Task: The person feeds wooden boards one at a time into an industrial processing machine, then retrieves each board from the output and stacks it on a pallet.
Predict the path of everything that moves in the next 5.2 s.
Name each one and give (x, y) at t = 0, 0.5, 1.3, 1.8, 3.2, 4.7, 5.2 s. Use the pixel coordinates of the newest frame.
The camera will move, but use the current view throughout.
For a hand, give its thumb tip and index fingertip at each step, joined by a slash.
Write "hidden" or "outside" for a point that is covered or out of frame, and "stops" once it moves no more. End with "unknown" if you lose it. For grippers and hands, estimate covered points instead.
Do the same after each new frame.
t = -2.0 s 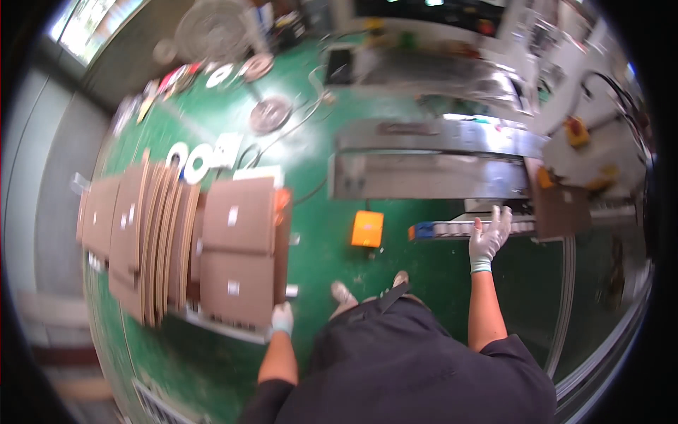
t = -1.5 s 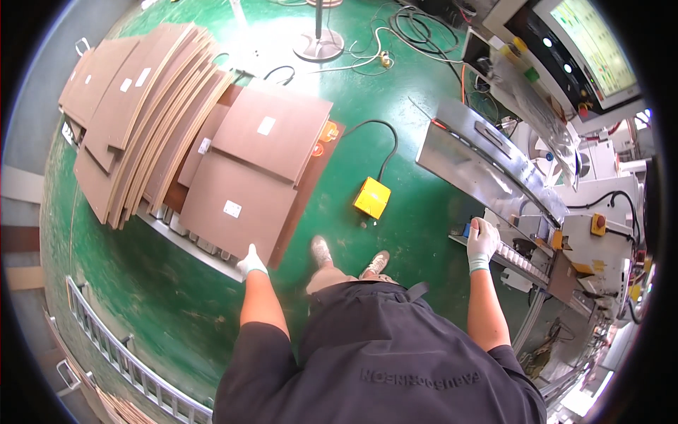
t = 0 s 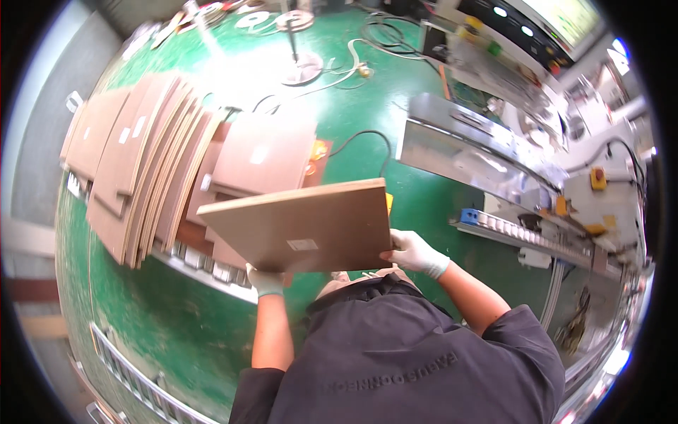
large brown board with white label: (302, 230) (431, 210) (502, 202) (542, 224) (598, 255) (598, 255) hidden
brown board with notched corner: (226, 250) (226, 250) (226, 250) (226, 250) (251, 239) (498, 219) (535, 210)
left hand: (251, 257)/(263, 244) (349, 222)/(353, 224) (436, 207)/(441, 215) (326, 283)/(319, 286) (262, 276)/(264, 279) (466, 175)/(461, 148) (455, 177)/(457, 166)
right hand: (381, 258)/(374, 239) (475, 250)/(470, 246) (490, 226)/(474, 222) (547, 254)/(541, 249) (401, 258)/(403, 254) (484, 259)/(475, 251) (498, 237)/(491, 236)

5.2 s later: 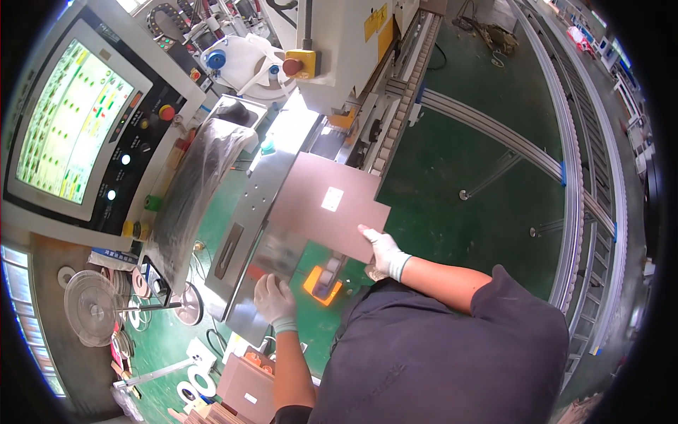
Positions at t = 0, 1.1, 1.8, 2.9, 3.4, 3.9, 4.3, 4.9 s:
brown board with notched corner: (328, 206) (386, 97) (359, 121) hidden hidden hidden hidden hidden
brown rectangular board with white label: (250, 392) (250, 392) (254, 398) (276, 398) (252, 423) (257, 360) (326, 267) (356, 212)
left hand: (283, 283)/(273, 277) (287, 284)/(272, 277) (298, 388)/(304, 397) (318, 393)/(323, 390) outside/(291, 420) (245, 408)/(243, 391) (237, 268)/(255, 262) (280, 290)/(264, 279)
right hand: (362, 228)/(361, 229) (398, 133)/(399, 131) (317, 244)/(322, 238) (327, 227)/(331, 221) (311, 255)/(316, 248) (261, 322)/(258, 296) (379, 257)/(374, 258) (391, 221)/(381, 225)

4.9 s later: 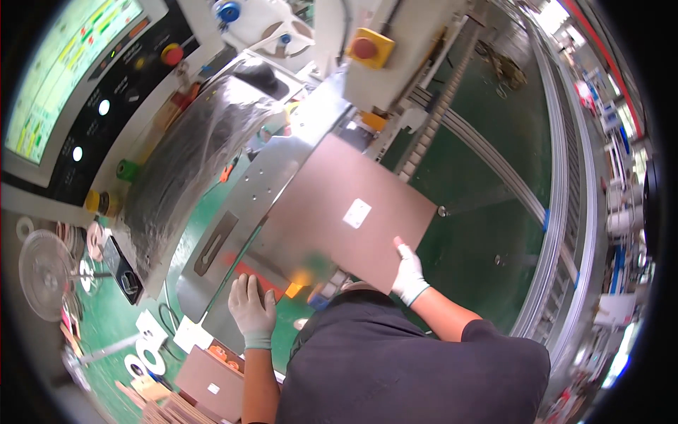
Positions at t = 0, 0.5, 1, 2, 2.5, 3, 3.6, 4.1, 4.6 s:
brown rectangular board with white label: (351, 213) (435, 124) (477, 44) (477, 44) (477, 44) (477, 44) (477, 44) hidden hidden
brown rectangular board with white label: (213, 385) (213, 385) (216, 387) (221, 419) (234, 382) (320, 324) (352, 228) (413, 166) (440, 151)
left hand: (270, 293)/(253, 278) (271, 290)/(255, 278) (252, 391)/(254, 389) (267, 417)/(266, 401) (242, 410)/(246, 392) (273, 358)/(278, 342) (283, 280)/(293, 268) (304, 287)/(302, 282) (296, 330)/(296, 327)
right hand: (399, 237)/(386, 238) (460, 148)/(454, 149) (333, 239)/(338, 236) (240, 391)/(245, 384) (283, 367)/(273, 356) (384, 300)/(381, 293) (351, 287)/(339, 296) (427, 181)/(405, 180) (418, 163)/(409, 165)

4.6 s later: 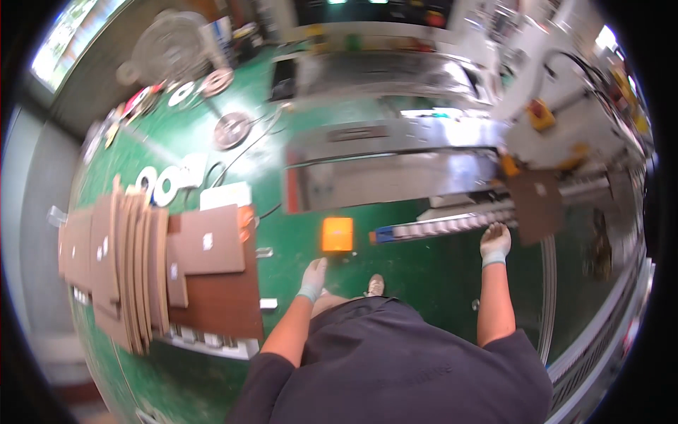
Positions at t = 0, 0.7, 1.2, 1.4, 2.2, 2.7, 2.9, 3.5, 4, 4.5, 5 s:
brown rectangular board with white label: (210, 241) (219, 244) (238, 265) (233, 266) (251, 246) (405, 248) (436, 237) (475, 192) (518, 195) (527, 190) hidden
left hand: (320, 260)/(319, 261) (238, 264)/(245, 272) (265, 275)/(275, 272) (252, 274)/(265, 270) (199, 273)/(202, 259) (397, 219)/(413, 197) (382, 220)/(394, 197) (351, 199)/(350, 180) (358, 197)/(356, 177) (334, 229)/(332, 207) (195, 278)/(186, 281)
right hand: (506, 225)/(500, 221) (389, 219)/(395, 220) (390, 218)/(395, 217) (389, 219)/(395, 220) (326, 230)/(329, 216) (407, 287)/(403, 282) (427, 285)/(420, 279) (465, 248)/(453, 241) (531, 241)/(526, 235) (380, 225)/(388, 228) (381, 229)/(389, 231)

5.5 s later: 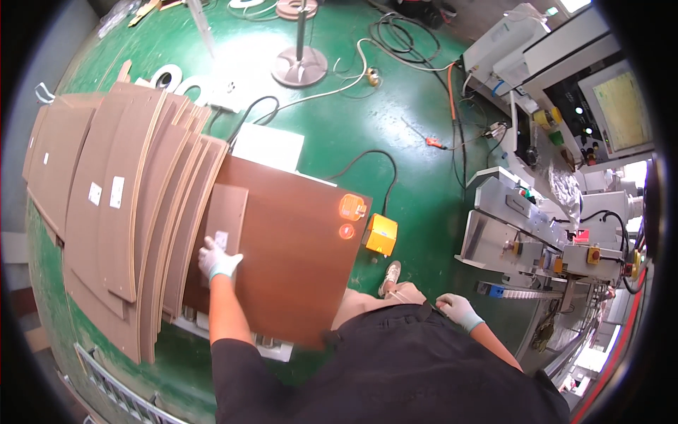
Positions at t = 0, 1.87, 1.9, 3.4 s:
narrow brown board with white label: (224, 231) (528, 252) (529, 252) hidden
left hand: (242, 258)/(206, 238) (500, 256)/(510, 239) (502, 256)/(512, 240) (380, 269)/(363, 252)
right hand: (439, 305)/(439, 303) (524, 284)/(523, 284) (524, 285)/(523, 286) (503, 271)/(501, 280)

